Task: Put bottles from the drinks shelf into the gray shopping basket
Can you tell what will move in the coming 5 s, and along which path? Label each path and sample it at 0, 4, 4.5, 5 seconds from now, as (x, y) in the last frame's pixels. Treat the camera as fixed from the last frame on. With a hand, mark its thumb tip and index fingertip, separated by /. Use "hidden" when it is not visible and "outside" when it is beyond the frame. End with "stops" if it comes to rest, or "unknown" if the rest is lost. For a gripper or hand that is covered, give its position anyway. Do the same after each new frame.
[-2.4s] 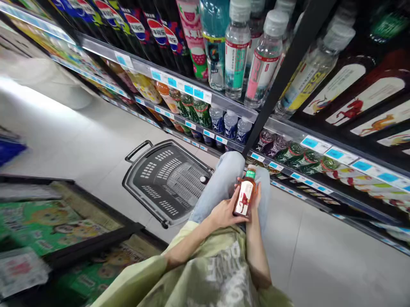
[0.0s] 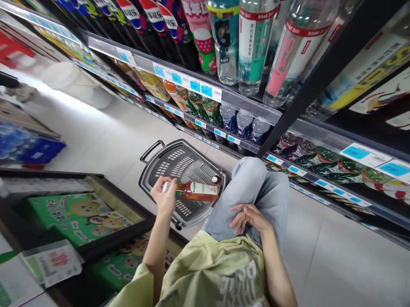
red tea bottle with horse label: (195, 190) hidden hidden (212, 198)

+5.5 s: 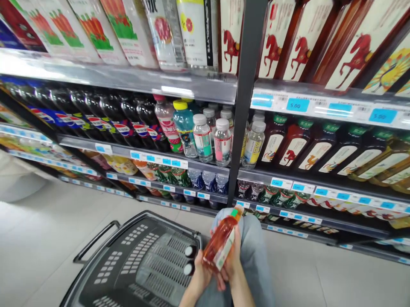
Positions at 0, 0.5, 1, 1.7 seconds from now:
red tea bottle with horse label: (222, 241) (216, 242) (204, 254) (179, 278)
left hand: (203, 247)/(228, 257) (217, 264)/(205, 245) unknown
right hand: (239, 222)/(223, 219) (229, 222)/(216, 222) (220, 226)/(215, 229) (184, 278)/(180, 270)

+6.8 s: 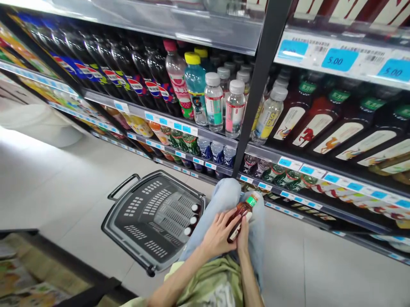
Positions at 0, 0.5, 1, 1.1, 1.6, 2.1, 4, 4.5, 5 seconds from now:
red tea bottle with horse label: (240, 218) (244, 221) (245, 221) (245, 220) (245, 220) (247, 226) (246, 237) (230, 245) (222, 236)
left hand: (232, 238)/(241, 216) (233, 239)/(242, 216) (241, 242)/(242, 214) (242, 240)/(241, 213) (242, 240)/(241, 212) (236, 219)/(241, 232) (241, 228)/(232, 247) (240, 220)/(239, 211) (224, 221)/(216, 224)
right hand: (244, 217)/(238, 215) (250, 216)/(240, 212) (258, 215)/(245, 211) (257, 213)/(246, 210) (257, 213)/(248, 209) (263, 216)/(253, 212) (264, 217)/(257, 215) unknown

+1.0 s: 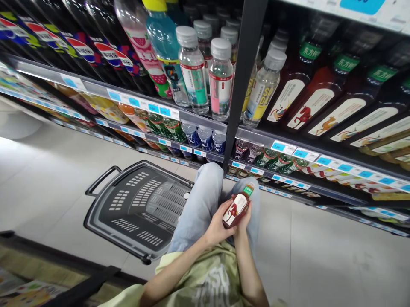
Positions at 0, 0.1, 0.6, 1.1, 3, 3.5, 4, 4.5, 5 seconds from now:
red tea bottle with horse label: (237, 207) (237, 206) (237, 206) (240, 211) (238, 222) (223, 232) (213, 224) (180, 208) (156, 214)
left hand: (234, 228)/(234, 201) (234, 226)/(233, 200) (235, 226)/(233, 199) (228, 207)/(233, 218) (233, 216)/(225, 234) (232, 208)/(231, 199) (215, 211)/(206, 214) (153, 193)/(150, 200) (158, 207)/(152, 212)
right hand: (250, 200)/(237, 197) (249, 199)/(238, 196) (249, 199)/(240, 195) (254, 200)/(245, 198) (256, 202)/(249, 201) unknown

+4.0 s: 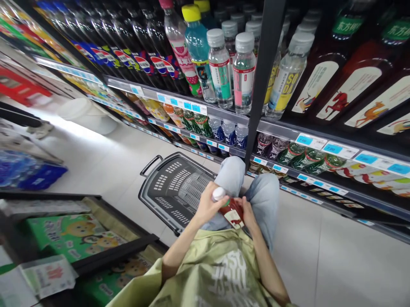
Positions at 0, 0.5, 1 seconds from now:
red tea bottle with horse label: (231, 210) (203, 189) (185, 195)
left hand: (232, 196)/(225, 199) (183, 174)/(181, 180) (186, 189)/(182, 193)
right hand: (244, 198)/(232, 200) (235, 197)/(233, 201) (234, 198)/(234, 202)

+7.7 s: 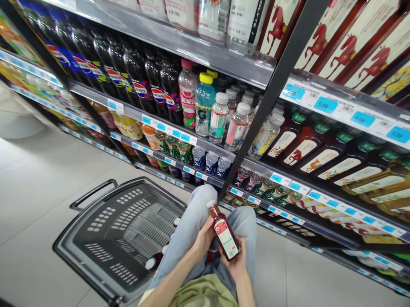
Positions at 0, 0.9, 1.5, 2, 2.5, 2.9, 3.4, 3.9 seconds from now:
dark tea bottle with yellow flower label: (224, 233) (218, 234) (219, 234) (195, 252) (145, 226) (151, 232) (169, 220) (172, 221)
left hand: (215, 218)/(220, 213) (212, 217)/(218, 217) (214, 220)/(219, 218) (185, 239)/(182, 239) (155, 216)/(150, 219) (155, 228)/(152, 226) (171, 218)/(170, 216) (172, 220)/(172, 216)
right hand: (237, 234)/(224, 239) (215, 249)/(226, 235) (223, 244)/(229, 236) (206, 260)/(209, 239) (219, 244)/(216, 241) (207, 255)/(204, 240) (207, 250)/(203, 240) (206, 249)/(200, 240)

